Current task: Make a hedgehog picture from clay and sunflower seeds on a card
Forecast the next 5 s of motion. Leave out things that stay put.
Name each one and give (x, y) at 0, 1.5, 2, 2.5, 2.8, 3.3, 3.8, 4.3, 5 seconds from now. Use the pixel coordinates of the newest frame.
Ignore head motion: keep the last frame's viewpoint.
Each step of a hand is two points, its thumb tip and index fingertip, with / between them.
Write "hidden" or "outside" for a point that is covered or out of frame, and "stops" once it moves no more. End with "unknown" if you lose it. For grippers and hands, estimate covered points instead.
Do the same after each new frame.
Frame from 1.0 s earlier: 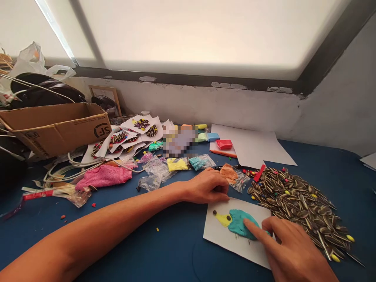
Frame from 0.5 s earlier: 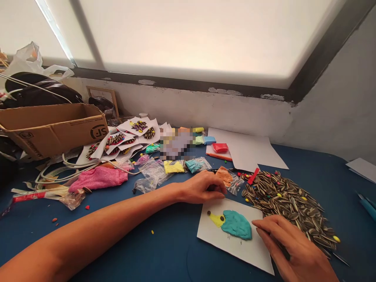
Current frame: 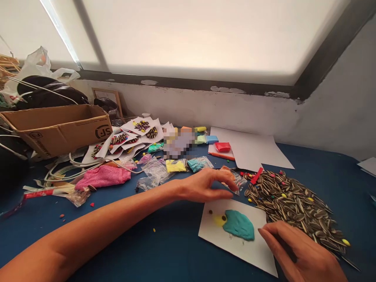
white card with clay hedgehog: (236, 231) (243, 234) (243, 232) stops
left hand: (235, 198)/(240, 197) (239, 260)/(254, 219) (237, 261)/(247, 211) (236, 261)/(246, 208) (237, 261)/(244, 209) (240, 264)/(245, 210) (240, 267)/(243, 204) (241, 268)/(243, 206) (238, 266)/(244, 214)

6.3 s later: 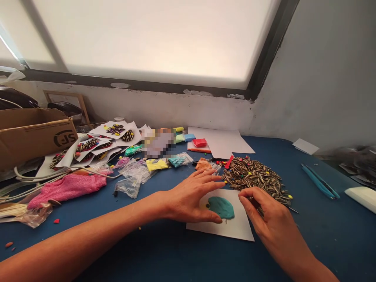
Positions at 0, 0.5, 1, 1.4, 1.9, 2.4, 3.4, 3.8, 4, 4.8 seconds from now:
left hand: (223, 228)/(227, 186) (220, 238)/(227, 192) (221, 239)/(228, 192) (220, 237)/(228, 193) (220, 237)/(227, 193) (219, 238)/(228, 195) (220, 237)/(228, 196) (221, 238)/(228, 196) (221, 238)/(228, 195) (219, 237)/(226, 193)
right hand: (241, 196)/(237, 204) (242, 201)/(230, 202) (243, 206)/(232, 204) (241, 222)/(223, 214) (240, 221)/(219, 206) (241, 223)/(219, 207) (243, 226)/(219, 210) (241, 221)/(220, 205) (244, 218)/(221, 203) (243, 218)/(219, 204)

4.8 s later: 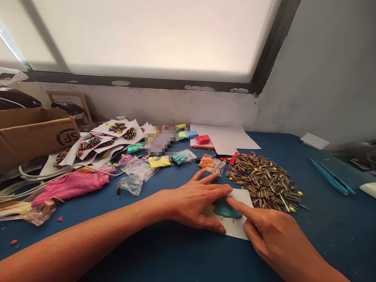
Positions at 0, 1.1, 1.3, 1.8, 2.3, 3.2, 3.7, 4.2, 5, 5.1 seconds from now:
small plastic bag of teal clay: (183, 157) (183, 157) (183, 157) (183, 157) (183, 157) (183, 157) (183, 157) (190, 154) (235, 155) (236, 157)
left hand: (226, 235)/(232, 190) (227, 235)/(232, 191) (227, 235)/(233, 191) (228, 236)/(234, 192) (227, 237)/(234, 190) (227, 238)/(225, 189) (223, 193)/(222, 167) (189, 159)/(191, 149) (225, 160)/(240, 147) (225, 161)/(240, 150)
right hand: (250, 216)/(225, 202) (259, 234)/(230, 216) (263, 236)/(229, 216) (259, 230)/(237, 210) (258, 229)/(237, 206) (249, 214)/(221, 199) (249, 173)/(244, 180) (232, 164)/(233, 178) (245, 155)/(238, 163) (244, 156)/(237, 164)

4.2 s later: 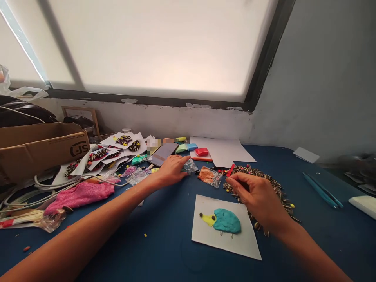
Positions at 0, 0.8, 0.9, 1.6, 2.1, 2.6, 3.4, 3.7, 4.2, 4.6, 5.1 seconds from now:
small plastic bag of teal clay: (189, 166) (228, 170) (229, 171) (229, 181) (228, 182) (224, 179) (227, 178) (227, 177) (226, 177) (230, 179) (226, 177)
left hand: (188, 171)/(190, 161) (221, 173)/(234, 161) (221, 174)/(234, 164) (220, 175)/(241, 172) (219, 180)/(239, 171) (217, 180)/(233, 171) (231, 185)/(226, 179) (228, 180)/(223, 183) (226, 175)/(221, 178) (230, 180)/(225, 186) (221, 182)/(227, 177)
right hand: (226, 177)/(228, 190) (237, 169)/(232, 176) (235, 171)/(231, 177) (232, 173)/(230, 180) (230, 176)/(232, 183) (230, 178)/(228, 184) (231, 174)/(234, 183) stops

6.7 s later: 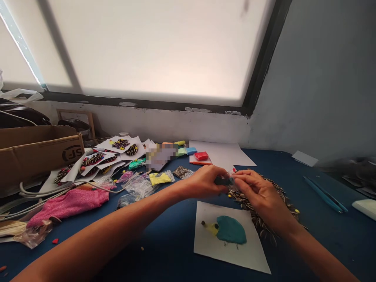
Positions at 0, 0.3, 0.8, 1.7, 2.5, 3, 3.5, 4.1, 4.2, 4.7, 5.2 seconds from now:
white card with clay hedgehog: (229, 234) (229, 234) (229, 234) (229, 234) (228, 236) (212, 231) (212, 228) (211, 222) stops
small plastic bag of teal clay: (224, 181) (222, 189) (221, 189) (215, 187) (184, 166) stops
left hand: (230, 191)/(229, 189) (236, 179)/(229, 188) (234, 180)/(231, 181) (219, 183)/(219, 186) (201, 207)/(199, 206) (187, 200)/(188, 203) (192, 197)/(193, 203) (192, 202)/(197, 200) (192, 202)/(196, 200) (184, 188)/(190, 185) (188, 183)/(199, 180)
right hand: (233, 178)/(227, 183) (230, 181)/(225, 181) (231, 180)/(223, 183) (230, 183)/(234, 192) (239, 205)/(231, 207) (229, 205)/(227, 212) (227, 201)/(224, 210) (221, 194)/(236, 209) (221, 195)/(232, 208) (225, 198)/(222, 198) (226, 198)/(223, 198)

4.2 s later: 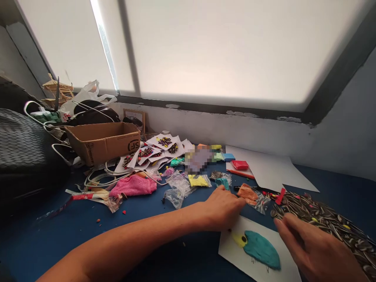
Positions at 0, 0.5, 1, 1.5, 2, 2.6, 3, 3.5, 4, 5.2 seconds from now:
left hand: (230, 216)/(236, 216) (223, 199)/(229, 196) (227, 194)/(240, 193) (234, 197)/(242, 196) (239, 215)/(238, 212) (238, 205)/(237, 211) (243, 206)/(252, 209) (244, 209)/(252, 204) (244, 210)/(250, 209) (227, 179)/(226, 170)
right hand: (273, 222)/(287, 243) (276, 226)/(269, 224) (277, 226)/(272, 225) (281, 216)/(273, 217) (284, 221)/(280, 225) (282, 223)/(276, 229) (296, 217)/(287, 220) (283, 218)/(276, 218) stops

